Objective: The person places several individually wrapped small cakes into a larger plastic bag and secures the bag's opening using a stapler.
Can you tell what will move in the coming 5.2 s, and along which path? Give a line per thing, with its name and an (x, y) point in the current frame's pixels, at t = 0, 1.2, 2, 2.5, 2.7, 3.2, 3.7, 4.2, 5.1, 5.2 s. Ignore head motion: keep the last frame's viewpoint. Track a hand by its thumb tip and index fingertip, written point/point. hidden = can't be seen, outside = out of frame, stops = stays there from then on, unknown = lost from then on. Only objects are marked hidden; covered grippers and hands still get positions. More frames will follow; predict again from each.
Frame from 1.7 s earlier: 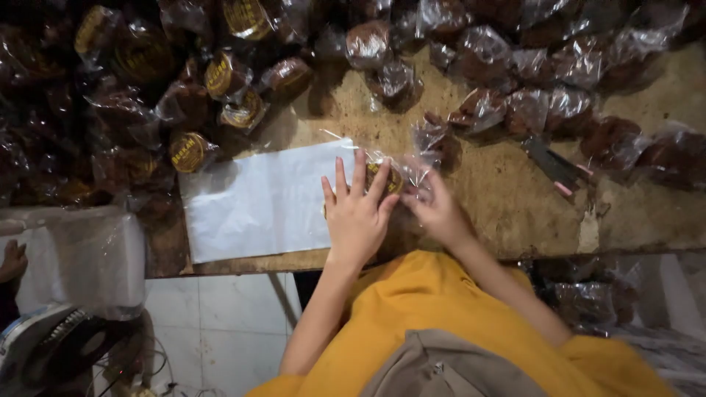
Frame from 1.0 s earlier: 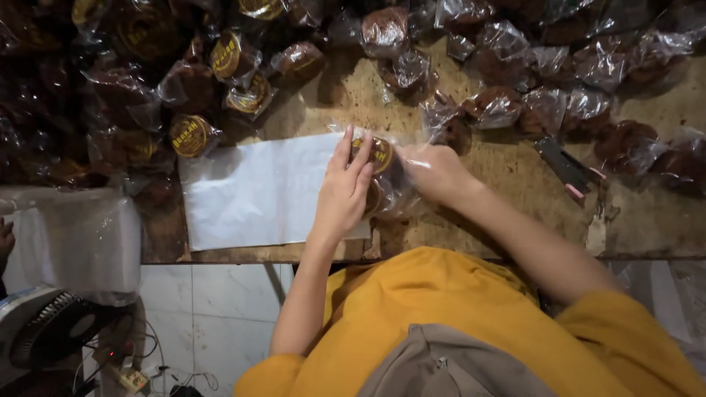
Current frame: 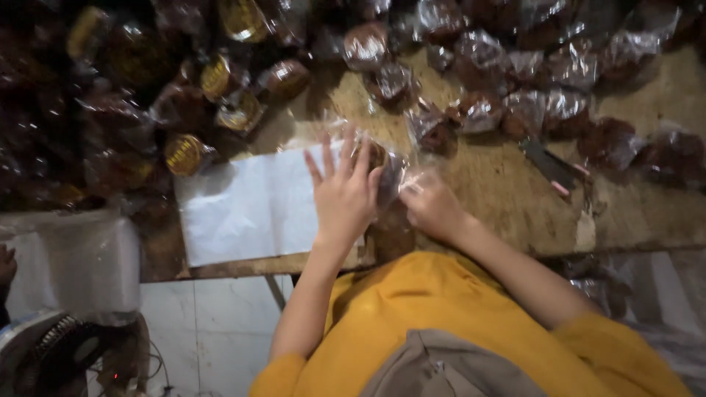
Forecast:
large clear plastic bag: (377, 176) (372, 170) (360, 156) (353, 156) (349, 156) (358, 164) (384, 187) (370, 175) (386, 184) (381, 186)
wrapped brown cake with gold label: (370, 158) (376, 141) (335, 130) stops
wrapped brown cake with gold label: hidden hidden (481, 14) (464, 58) (483, 159) (405, 179) (362, 157) (367, 170) (355, 166) (358, 170)
left hand: (380, 167)/(367, 135) (394, 186)/(397, 143) (421, 216)/(440, 200) (393, 191)/(404, 181) (391, 194)/(400, 188) (400, 217)/(417, 190) (470, 310)/(507, 290) (305, 151)/(300, 149) (339, 148)/(347, 122) (341, 148)/(349, 123)
right hand: (407, 201)/(399, 193) (377, 223)/(371, 214) outside (452, 86)/(473, 23) (475, 188)/(467, 160) (428, 173)/(416, 178) (364, 162)/(378, 128) (375, 181)/(371, 147) (353, 184)/(353, 184) (353, 190)/(358, 191)

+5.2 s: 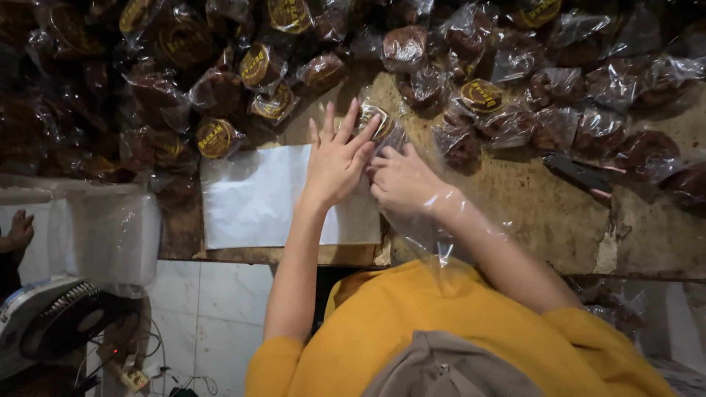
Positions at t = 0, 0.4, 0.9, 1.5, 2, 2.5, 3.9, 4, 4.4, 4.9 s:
large clear plastic bag: (406, 185) (404, 181) (404, 173) (403, 169) (410, 170) (404, 160) (397, 165) (402, 168) (405, 167) (406, 161)
wrapped brown cake with gold label: (384, 168) (399, 183) (393, 169) (394, 177) (385, 155) (386, 152) (386, 152) (386, 152) (388, 154) (386, 148)
wrapped brown cake with gold label: (481, 97) (481, 97) (481, 97) (481, 97) (481, 97) (473, 84) (432, 195) (435, 183) (445, 180) (426, 156)
left hand: (372, 144)/(381, 120) (382, 147)/(387, 118) (364, 139)/(376, 112) (399, 169)/(406, 140) (401, 157)/(408, 128) (489, 269)/(509, 237) (468, 280)/(482, 250) (473, 284)/(483, 257) (442, 201)/(432, 153) (449, 218)/(440, 161)
right hand: (377, 187)/(382, 189) (386, 193)/(392, 158) (403, 190)/(391, 165) (403, 216)/(411, 205) (449, 219)/(433, 211) (453, 110)/(474, 71) (431, 208)/(453, 178) (429, 194)/(446, 171) (442, 185)/(459, 184) (428, 179)/(429, 182)

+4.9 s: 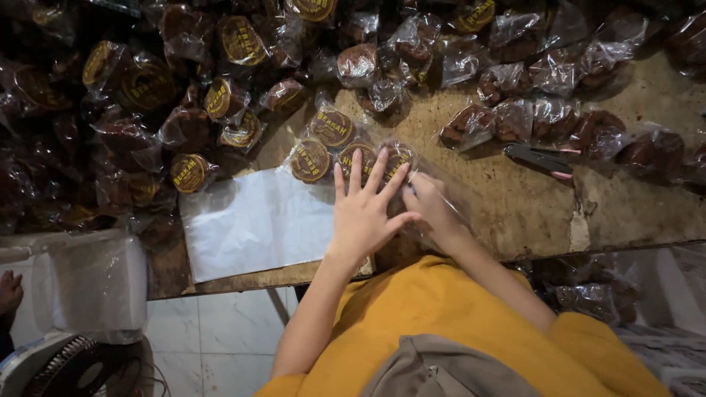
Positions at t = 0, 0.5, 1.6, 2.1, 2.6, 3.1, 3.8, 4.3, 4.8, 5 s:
wrapped brown cake with gold label: (468, 127) (468, 127) (468, 127) (462, 131) (514, 204) (432, 208) (392, 216) (382, 202) (360, 194) (360, 194)
brown cake in clear wrapper: (462, 62) (462, 62) (452, 67) (451, 89) (453, 96) stops
left hand: (423, 220)/(407, 166) (418, 215)/(403, 165) (448, 237)/(444, 252) (456, 236)/(450, 242) (442, 230)/(446, 207) (448, 248)/(444, 234) (431, 266)/(421, 269) (443, 266)/(390, 200) (440, 262)/(385, 193) (432, 252)/(380, 190)
right hand: (403, 185)/(404, 187) (393, 209)/(391, 194) (444, 62)/(452, 47) (447, 144)/(463, 117) (513, 223)/(494, 188) (439, 220)/(451, 189) (394, 230)/(407, 197) (402, 207)/(410, 208) (410, 237)/(410, 227) (404, 232)/(409, 221)

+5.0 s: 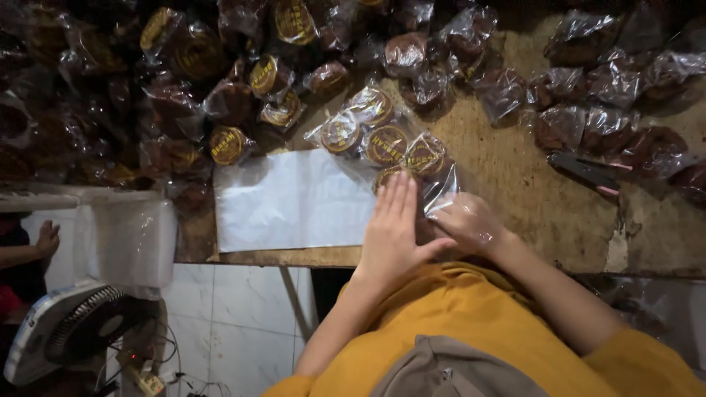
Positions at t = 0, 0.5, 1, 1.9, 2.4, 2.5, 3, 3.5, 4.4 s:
large clear plastic bag: (403, 160) (403, 155) (404, 161) (402, 156) (397, 159) (394, 162) (393, 161) (395, 156) (389, 155)
wrapped brown cake with gold label: (426, 156) (426, 156) (426, 156) (426, 156) (426, 156) (426, 156) (404, 141) stops
wrapped brown cake with gold label: (393, 182) (400, 177) (395, 180) (391, 177) (379, 177) (378, 180) (382, 179) (383, 174) (367, 166)
left hand: (459, 249)/(413, 180) (459, 235)/(401, 172) (452, 233)/(400, 175) (358, 195)/(341, 169) (421, 237)/(368, 187) (418, 237)/(367, 189) (453, 236)/(396, 176) (457, 231)/(400, 178) (419, 242)/(410, 241)
right hand: (430, 227)/(436, 217) (440, 192)/(445, 182) (427, 228)/(441, 200) (407, 202)/(425, 176) (384, 202)/(399, 183) (392, 208)/(400, 183) (428, 176)/(419, 165) (400, 187)/(416, 198) (402, 201)/(386, 199)

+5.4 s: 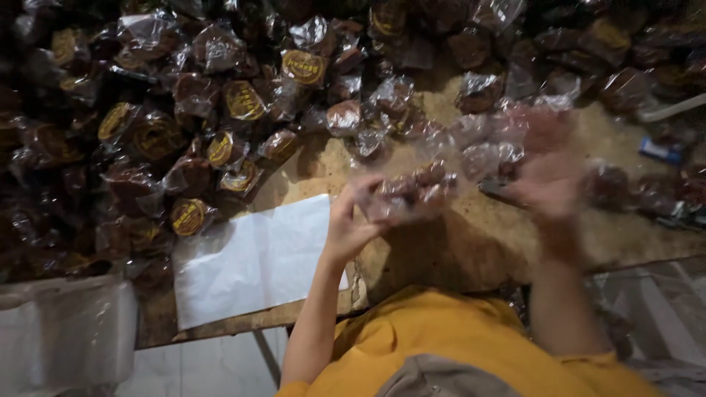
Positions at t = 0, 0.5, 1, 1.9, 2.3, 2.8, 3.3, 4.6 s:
large clear plastic bag: (408, 190) (390, 199) (381, 193) (380, 188) (398, 179) (406, 196) (400, 195) (435, 204)
dark stapler with pink tips: (502, 193) (502, 193) (502, 193) (502, 193) (502, 193) (502, 193) (502, 193) (448, 230)
left hand: (397, 220)/(383, 197) (393, 180)/(394, 179) (371, 180)/(369, 183) (406, 194)/(382, 155) (396, 190)/(387, 159) (402, 210)/(395, 210) (373, 188)/(358, 162) (428, 228)/(423, 229)
right hand: (508, 182)/(550, 107) (412, 161)/(405, 159) (390, 186)/(389, 187) (396, 184)/(393, 174) (406, 197)/(397, 160) (413, 209)/(415, 192) (397, 203)/(401, 190) (425, 230)/(427, 215)

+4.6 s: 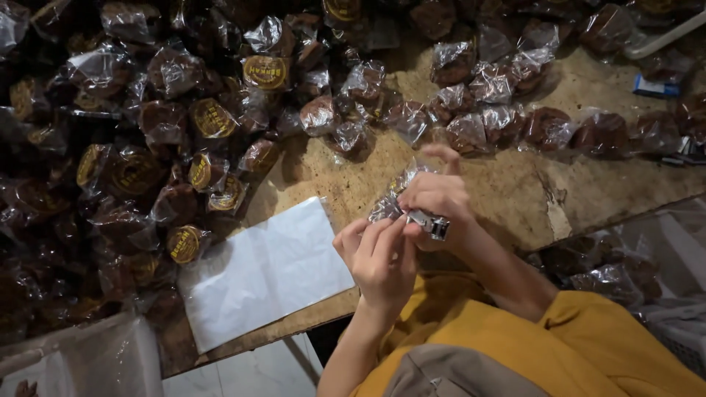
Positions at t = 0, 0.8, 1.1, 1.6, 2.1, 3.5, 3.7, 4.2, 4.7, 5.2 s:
large clear plastic bag: (402, 204) (394, 214) (390, 203) (383, 214) (393, 215) (617, 293) (608, 291) hidden hidden hidden
dark stapler with pink tips: (428, 223) (404, 194) (432, 183) (413, 251) (403, 238) (440, 189) stops
left hand: (410, 222)/(405, 224) (397, 231)/(384, 233) (391, 225)/(383, 228) (385, 238)/(357, 213) (403, 259)/(395, 255) (362, 250)/(325, 225) (339, 250)/(305, 236) (334, 258)/(320, 237) stops
right hand: (404, 227)/(407, 209) (391, 211)/(394, 203) (463, 197)/(400, 197) (371, 254)/(378, 239) (388, 254)/(388, 242) (645, 265)/(627, 233) (595, 150)/(596, 141) (254, 65)/(233, 58) (254, 72)/(261, 57) (415, 110)/(398, 106)

